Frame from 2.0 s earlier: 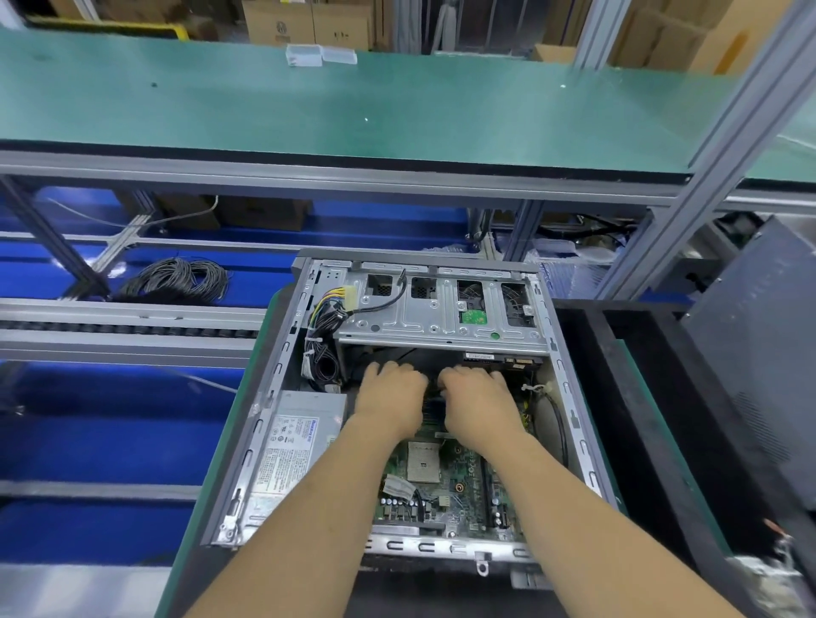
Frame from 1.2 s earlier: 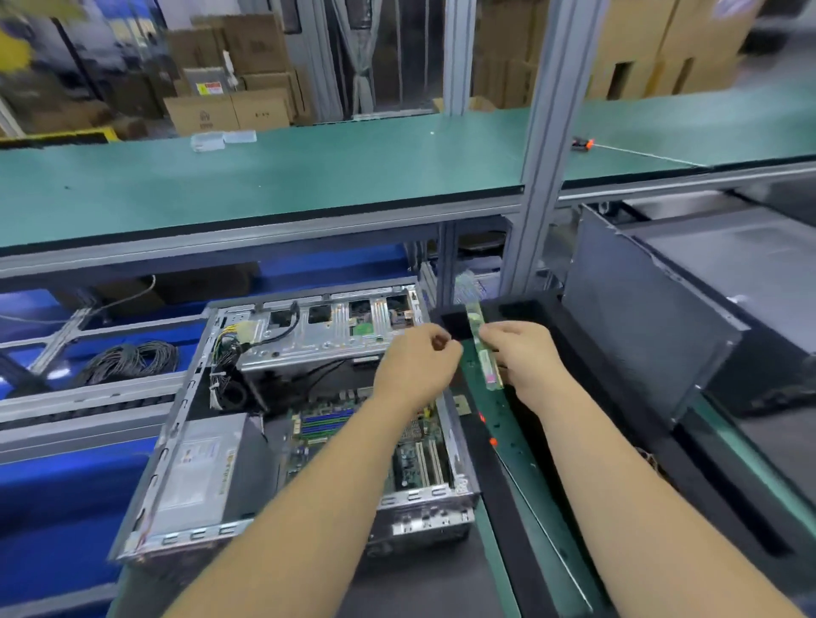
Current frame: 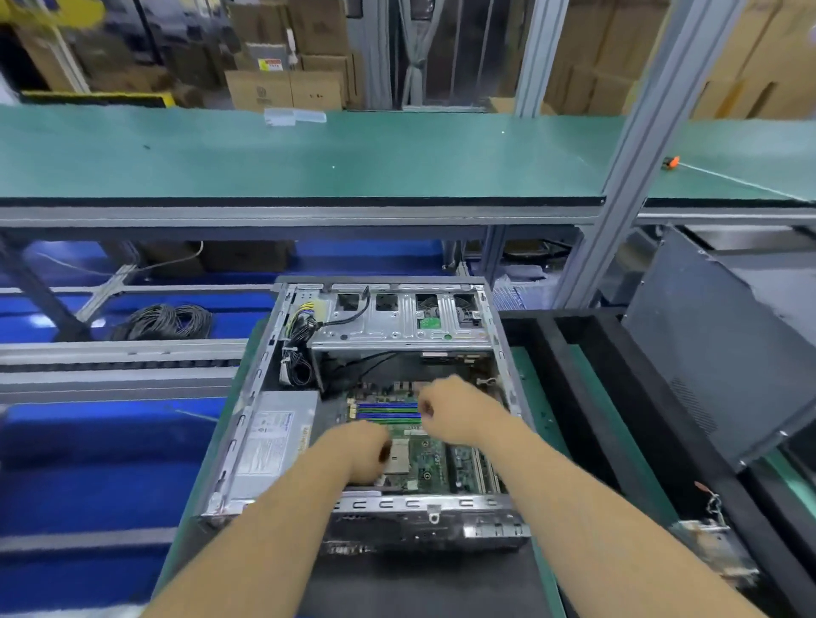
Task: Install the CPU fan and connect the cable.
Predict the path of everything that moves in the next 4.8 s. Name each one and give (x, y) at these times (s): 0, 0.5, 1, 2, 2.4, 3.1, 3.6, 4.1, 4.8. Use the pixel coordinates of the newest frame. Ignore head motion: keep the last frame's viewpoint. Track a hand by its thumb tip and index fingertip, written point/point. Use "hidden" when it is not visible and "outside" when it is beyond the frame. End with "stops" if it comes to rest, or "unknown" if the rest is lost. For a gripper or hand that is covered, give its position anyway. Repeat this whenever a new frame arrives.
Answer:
left hand: (379, 461)/(382, 458) (370, 483)/(383, 482) (382, 483)/(386, 486) (394, 483)/(386, 481) (394, 482)/(384, 484) (395, 479)/(384, 481) (393, 456)/(374, 440) (389, 430)/(356, 396) (388, 410)/(351, 402)
right hand: (429, 414)/(429, 421) (480, 470)/(481, 467) (479, 461)/(478, 471) (425, 510)/(438, 508) (412, 512)/(428, 510) (418, 515)/(431, 506) (479, 461)/(478, 456) (477, 450)/(476, 453) (474, 450)/(477, 445)

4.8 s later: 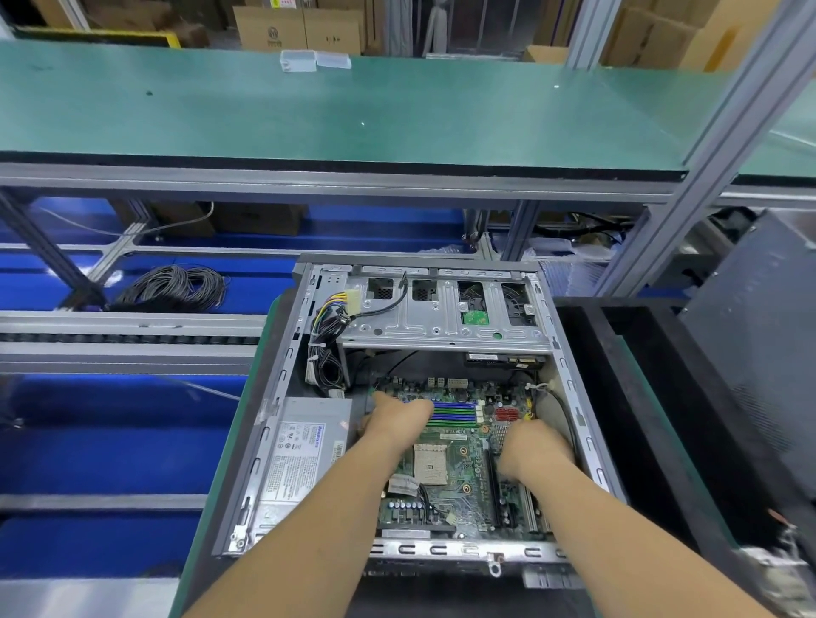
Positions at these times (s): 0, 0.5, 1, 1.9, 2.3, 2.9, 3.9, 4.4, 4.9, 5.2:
green motherboard: (453, 449) (456, 443) (453, 439) (446, 416) (445, 420) (445, 427) (427, 384) (438, 421) (515, 299) (596, 303)
left hand: (424, 413)/(380, 397) (430, 414)/(399, 387) (446, 485)/(434, 482) (423, 501)/(434, 445) (403, 442)/(416, 414) (404, 467)/(427, 420) (306, 404)/(329, 373) (289, 322)/(301, 320) (389, 252)/(425, 274) (479, 261)/(468, 278)
right hand: (520, 461)/(521, 454) (516, 433)/(513, 434) (516, 456)/(517, 460) (458, 468)/(463, 454) (457, 433)/(462, 422) (451, 448)/(455, 436) (443, 383)/(454, 393) (377, 403)/(456, 403) (508, 469)/(563, 361) outside/(802, 269)

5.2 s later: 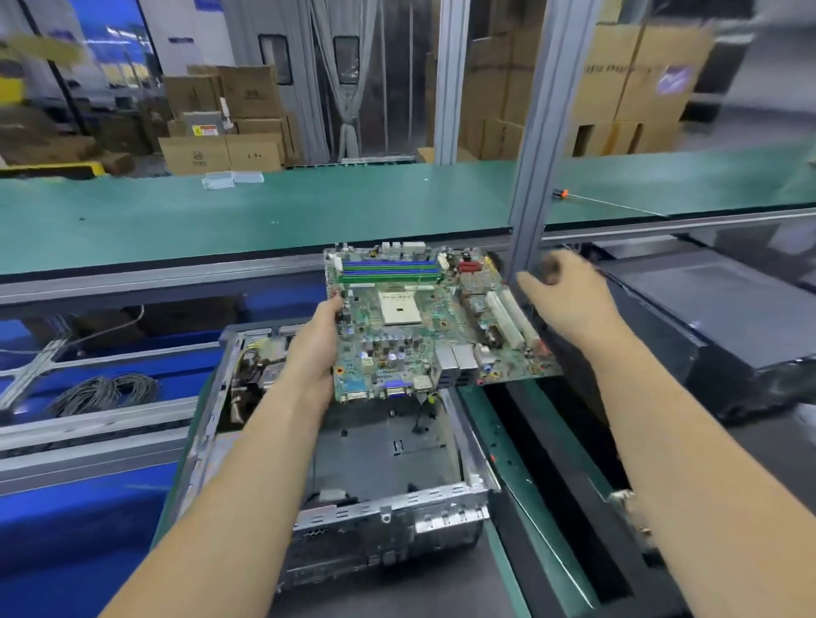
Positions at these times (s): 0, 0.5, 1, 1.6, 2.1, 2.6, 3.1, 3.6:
green motherboard: (433, 319) (558, 287) (552, 373) (574, 387) (577, 380) stops
open metal computer case: (338, 452) (338, 452) (338, 452) (338, 452) (336, 441) (334, 439) (342, 435) (328, 473)
left hand: (340, 300)/(343, 316) (477, 299)/(467, 294) (533, 355)/(528, 339) (455, 360)/(449, 338) (290, 419)/(261, 379) (286, 447)/(302, 408) (322, 441)/(319, 437) outside
right hand: (511, 261)/(526, 275) (581, 262)/(610, 273) (562, 354)/(577, 359) (578, 359)/(583, 347) (406, 399)/(407, 370) (449, 416)/(438, 419) (402, 410)/(408, 416) outside

